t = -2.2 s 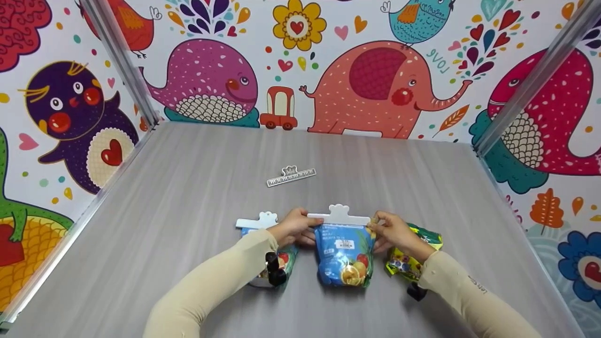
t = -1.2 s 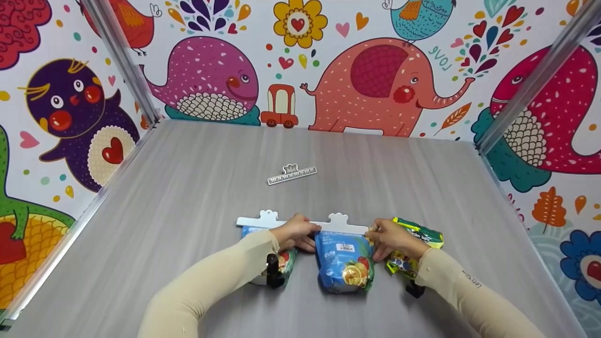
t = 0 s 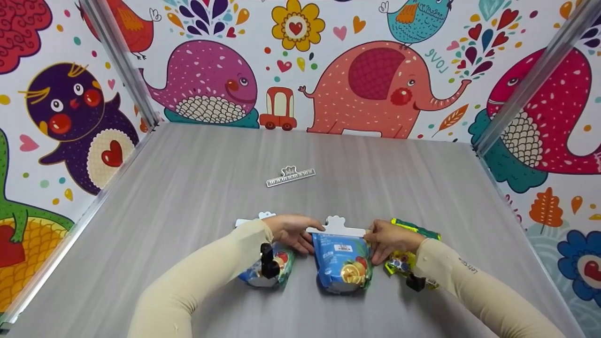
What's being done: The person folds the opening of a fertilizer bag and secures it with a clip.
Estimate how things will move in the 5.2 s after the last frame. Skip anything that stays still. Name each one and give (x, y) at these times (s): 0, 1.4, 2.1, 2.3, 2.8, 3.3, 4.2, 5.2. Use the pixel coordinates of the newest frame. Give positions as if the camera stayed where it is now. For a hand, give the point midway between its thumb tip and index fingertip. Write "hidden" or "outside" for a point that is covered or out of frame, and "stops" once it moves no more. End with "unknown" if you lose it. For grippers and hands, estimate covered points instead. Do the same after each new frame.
left hand: (323, 237) (350, 206) (373, 203) (380, 207) (389, 209) (399, 218) (406, 226) (401, 227)
right hand: (365, 243) (393, 216) (415, 212) (420, 214) (427, 219) (429, 224) stops

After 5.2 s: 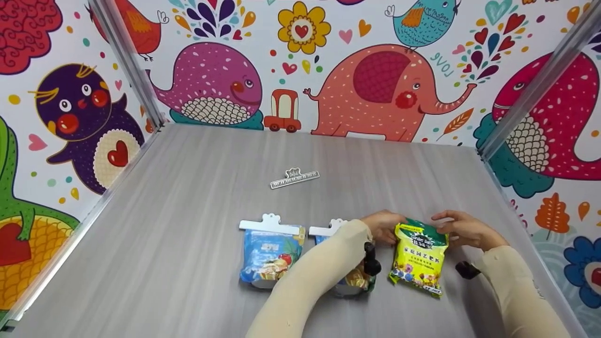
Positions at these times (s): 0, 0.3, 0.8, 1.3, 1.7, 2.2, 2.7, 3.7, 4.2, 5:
yellow and green fertilizer bag: (420, 255) (420, 254) (419, 251) (419, 245) (419, 240) (418, 233) (416, 227) (413, 217) stops
left hand: (405, 231) (402, 228) (400, 225) (401, 219) (401, 214) (401, 210) (399, 205) (395, 202) stops
right hand: (431, 230) (432, 227) (433, 221) (438, 215) (441, 210) (442, 209) (439, 207) (438, 203) (436, 208) (424, 210)

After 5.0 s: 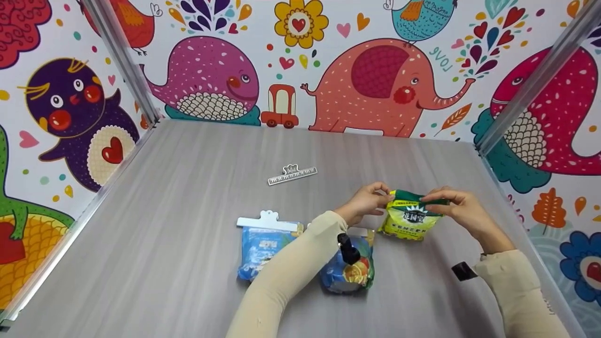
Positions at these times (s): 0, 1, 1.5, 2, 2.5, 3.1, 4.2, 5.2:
yellow and green fertilizer bag: (411, 215) (409, 214) (408, 214) (407, 215) (404, 217) (402, 220) (402, 223) (404, 226)
left hand: (392, 201) (391, 201) (390, 200) (390, 201) (389, 203) (389, 205) (386, 212) (402, 213)
right hand: (423, 206) (416, 215) (415, 219) stops

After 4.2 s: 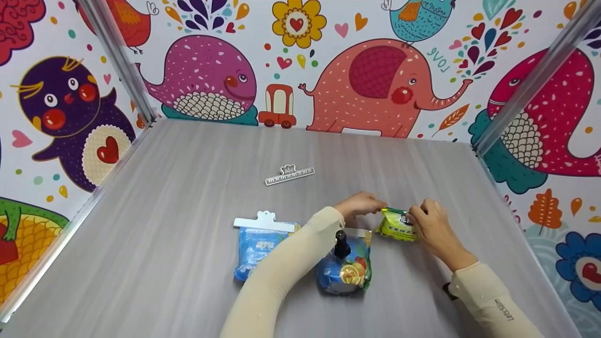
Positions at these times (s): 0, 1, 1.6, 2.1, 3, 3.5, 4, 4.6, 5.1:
left hand: (384, 213) (400, 213) (401, 217) (397, 216) (392, 214) (393, 218) (390, 217) (386, 215) (384, 215)
right hand: (409, 220) (410, 220) (410, 221) (409, 221) (410, 223) (411, 227) (414, 227) (418, 226) (420, 226)

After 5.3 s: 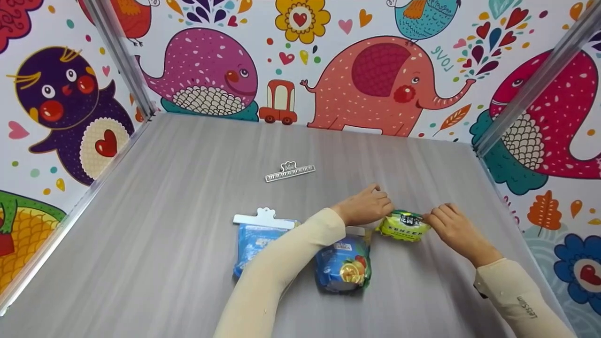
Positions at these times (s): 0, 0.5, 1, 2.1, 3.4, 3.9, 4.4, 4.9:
left hand: (385, 214) (388, 217) (388, 218) (381, 210) (305, 164) (289, 165) stops

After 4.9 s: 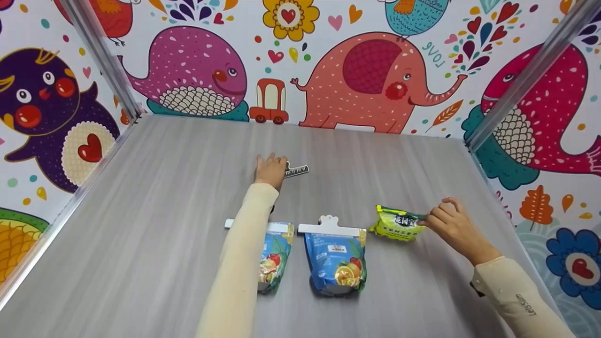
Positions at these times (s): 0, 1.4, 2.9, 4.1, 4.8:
silver metal clip: (286, 172) (294, 174) (332, 182) (360, 192) (376, 200)
left hand: (283, 171) (291, 174) (331, 183) (358, 193) (372, 200)

